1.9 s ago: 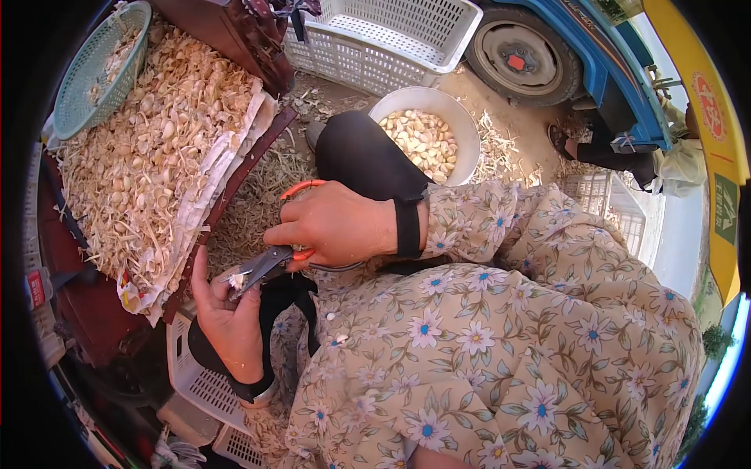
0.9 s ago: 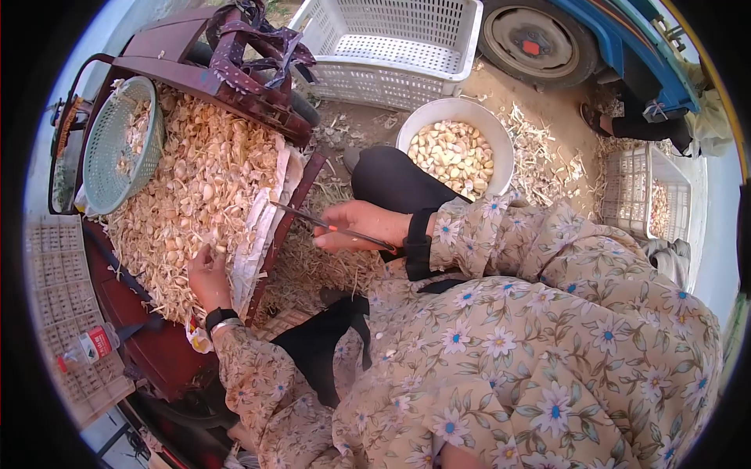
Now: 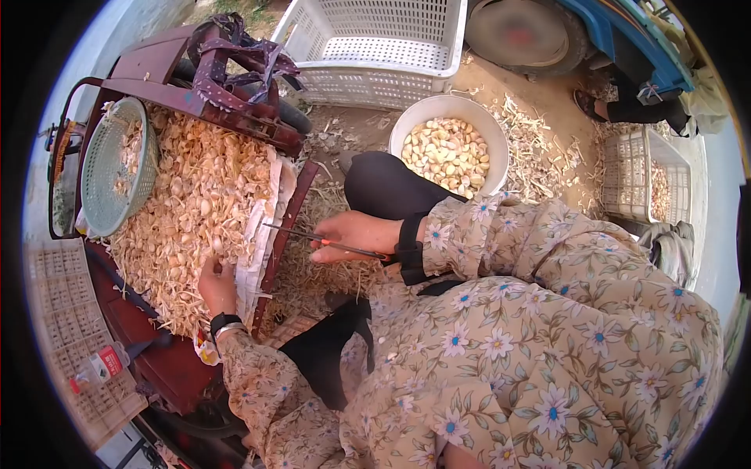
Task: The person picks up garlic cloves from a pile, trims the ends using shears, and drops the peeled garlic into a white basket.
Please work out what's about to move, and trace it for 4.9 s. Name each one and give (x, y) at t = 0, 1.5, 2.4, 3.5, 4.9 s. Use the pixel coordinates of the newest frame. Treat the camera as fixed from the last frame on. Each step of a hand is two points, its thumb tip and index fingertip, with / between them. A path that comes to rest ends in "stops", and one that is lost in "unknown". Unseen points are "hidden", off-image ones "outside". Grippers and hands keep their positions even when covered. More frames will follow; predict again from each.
left hand: (229, 266)/(221, 257) (227, 271)/(219, 262) (127, 201)/(129, 192) (218, 304)/(200, 294) (237, 310)/(225, 301)

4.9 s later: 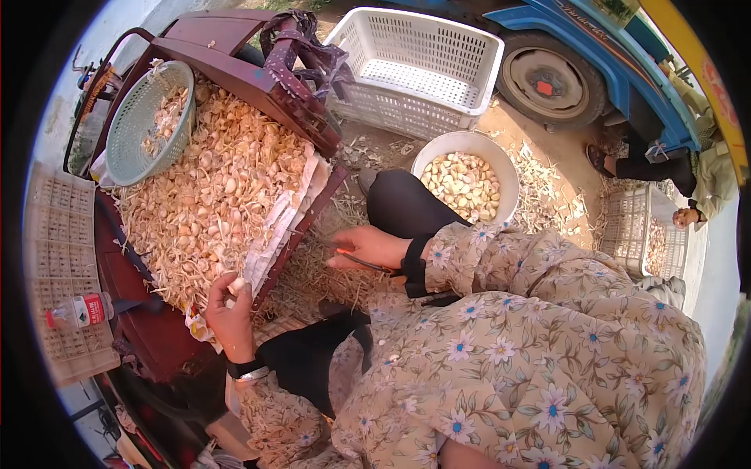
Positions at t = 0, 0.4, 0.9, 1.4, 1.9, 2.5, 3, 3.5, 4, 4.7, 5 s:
orange-handled shears: (339, 250) (330, 291) (348, 309) (323, 242) (312, 228) (314, 236) (315, 241) (311, 240) (314, 242) (320, 281) (330, 290)
garlic clove: (237, 285) (294, 314) (305, 332) hidden hidden hidden hidden hidden hidden hidden hidden
left hand: (245, 287)/(234, 275) (307, 319)/(296, 299) (320, 338)/(311, 323) (261, 415)/(251, 407) (210, 265)/(203, 259) (214, 256)/(212, 256) (206, 278)/(207, 273) (219, 274)/(216, 263) (203, 264)/(204, 261) (289, 303)/(282, 301) (299, 307)/(294, 311)
right hand: (331, 266)/(340, 253) (341, 309)/(320, 282) (357, 320)/(348, 299) (315, 259)/(309, 246) (309, 245)/(305, 236) (307, 253)/(306, 243) (307, 254)/(314, 249) (307, 255)/(315, 249) (309, 255)/(317, 249) (332, 296)/(317, 277) (338, 302)/(321, 284)

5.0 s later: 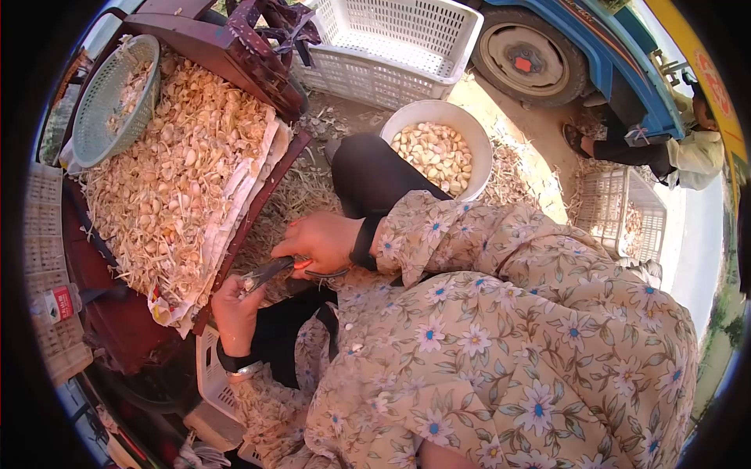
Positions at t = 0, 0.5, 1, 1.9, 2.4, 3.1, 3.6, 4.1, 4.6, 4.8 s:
orange-handled shears: (291, 263) (285, 232) (276, 221) (276, 216) (258, 220) (273, 246) (282, 288) (294, 296) (290, 253) (280, 205)
garlic clove: (248, 285) (235, 324) hidden hidden hidden hidden hidden hidden hidden hidden
garlic clove: hidden hidden hidden (182, 271) (232, 262) (259, 265) (254, 295) (250, 327) (254, 337) (206, 328)
left hand: (260, 283)/(254, 288) (243, 320)/(244, 324) (186, 328)/(179, 321) (181, 274)/(177, 271) (224, 267)/(218, 254) (263, 275)/(265, 258) (256, 294)/(255, 278) (253, 334)/(246, 326) (247, 333)/(243, 326) (195, 315)/(189, 307)
right hand: (300, 276)/(281, 256) (280, 256)/(283, 240) (271, 237)/(275, 229) (270, 233)/(276, 224) (249, 240)/(248, 231) (262, 268)/(256, 241) (289, 290)/(268, 275) (309, 312)/(289, 292) (287, 279)/(286, 260) (270, 220)/(271, 219)

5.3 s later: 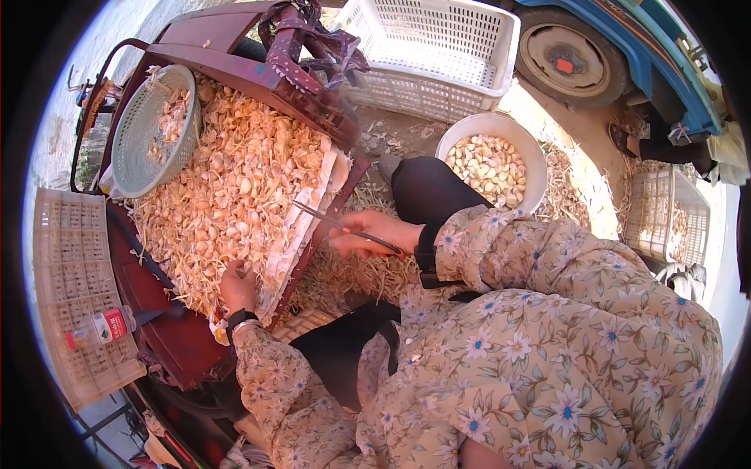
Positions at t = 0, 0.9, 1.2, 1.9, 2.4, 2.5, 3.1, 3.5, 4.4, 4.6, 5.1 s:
orange-handled shears: (341, 229) (341, 288) (348, 296) (358, 304) (352, 302) (347, 272) (338, 256) (338, 250) (340, 248) (341, 251) (340, 264)
garlic clove: hidden (293, 308) (308, 316) (317, 321) (318, 342) (315, 353) hidden hidden hidden hidden hidden
garlic clove: hidden hidden hidden hidden hidden hidden hidden hidden hidden (264, 300) (339, 286)
left hand: (250, 270)/(240, 263) (275, 309)/(295, 305) (294, 313)/(313, 313) (315, 321)/(310, 317) (307, 340)/(306, 337) (302, 353)/(301, 349) (248, 347)/(245, 342) (259, 269)/(249, 261) (261, 273)/(256, 269) (272, 295)/(267, 297) (331, 283)/(339, 288)
right hand: (334, 244)/(333, 240) (350, 306)/(326, 277) (357, 311)/(331, 288) (366, 321)/(357, 303) (351, 317)/(359, 314) (342, 288)/(357, 295) (334, 270)/(332, 265) (334, 264)/(333, 259) (335, 260)/(338, 261) (333, 265)/(337, 264) (345, 295)/(331, 271)

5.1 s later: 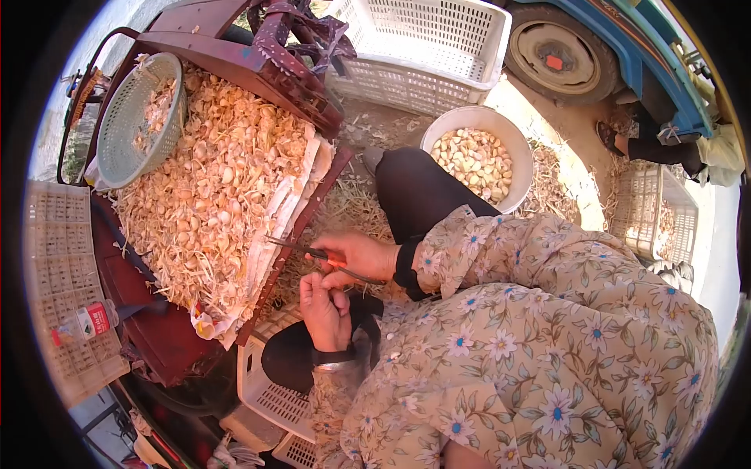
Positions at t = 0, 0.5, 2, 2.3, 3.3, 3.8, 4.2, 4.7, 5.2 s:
orange-handled shears: (322, 254) (336, 293) (330, 289) (334, 298) (326, 245) (327, 269) (327, 275) (334, 281) (333, 309)
garlic clove: (320, 277) (240, 306) (288, 311) (290, 318) hidden hidden hidden hidden hidden
garlic clove: hidden hidden hidden hidden hidden (293, 301) (310, 303) (337, 312) (313, 339)
left hand: (312, 273)/(320, 279) (232, 306)/(234, 305) (301, 311)/(263, 287) (304, 318)/(272, 297) (219, 278)/(214, 273) (291, 301)/(285, 304) (318, 304)/(305, 298) (341, 310)/(336, 305) (348, 318)/(341, 321)
right hand: (327, 286)/(312, 261) (349, 313)/(326, 302) (343, 295)/(319, 283) (342, 305)/(329, 292) (324, 264)/(325, 248) (328, 289)/(319, 267) (323, 299)/(314, 284) (335, 297)/(322, 290) (349, 326)/(326, 309)

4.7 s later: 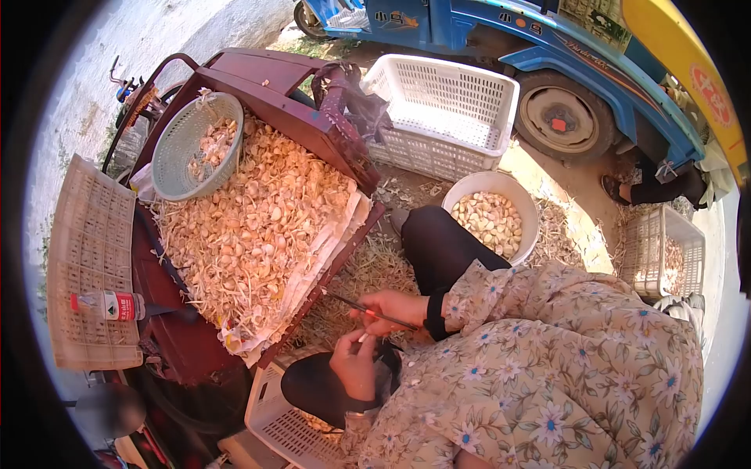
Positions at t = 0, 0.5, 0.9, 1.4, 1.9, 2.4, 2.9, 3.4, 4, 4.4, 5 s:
orange-handled shears: (365, 310) (362, 332) (372, 315) (376, 303) (377, 290) (369, 306) (374, 316) (375, 302) (373, 290) stops
garlic clove: (364, 337) (342, 354) (320, 370) hidden hidden hidden hidden hidden hidden hidden hidden
garlic clove: hidden hidden hidden hidden (263, 268) (320, 304) (331, 322) (336, 335) hidden hidden hidden
left hand: (368, 336)/(364, 332) (373, 343)/(366, 346) (325, 376)/(319, 378) (267, 391)/(261, 384) (264, 272)/(254, 264) (315, 312)/(306, 298) (337, 327)/(322, 319) (334, 339)/(328, 328) (301, 436)/(285, 431) (262, 299)/(256, 293) (262, 312)/(257, 305)
right hand: (364, 322)/(352, 317) (374, 348)/(356, 332) (375, 333)/(362, 323) (379, 311)/(374, 304) (378, 306)/(376, 295) (371, 323)/(360, 297) (377, 329)/(367, 308) (371, 322)/(379, 311) (371, 306)/(368, 291) (370, 297)/(373, 288) (371, 298)/(375, 289)

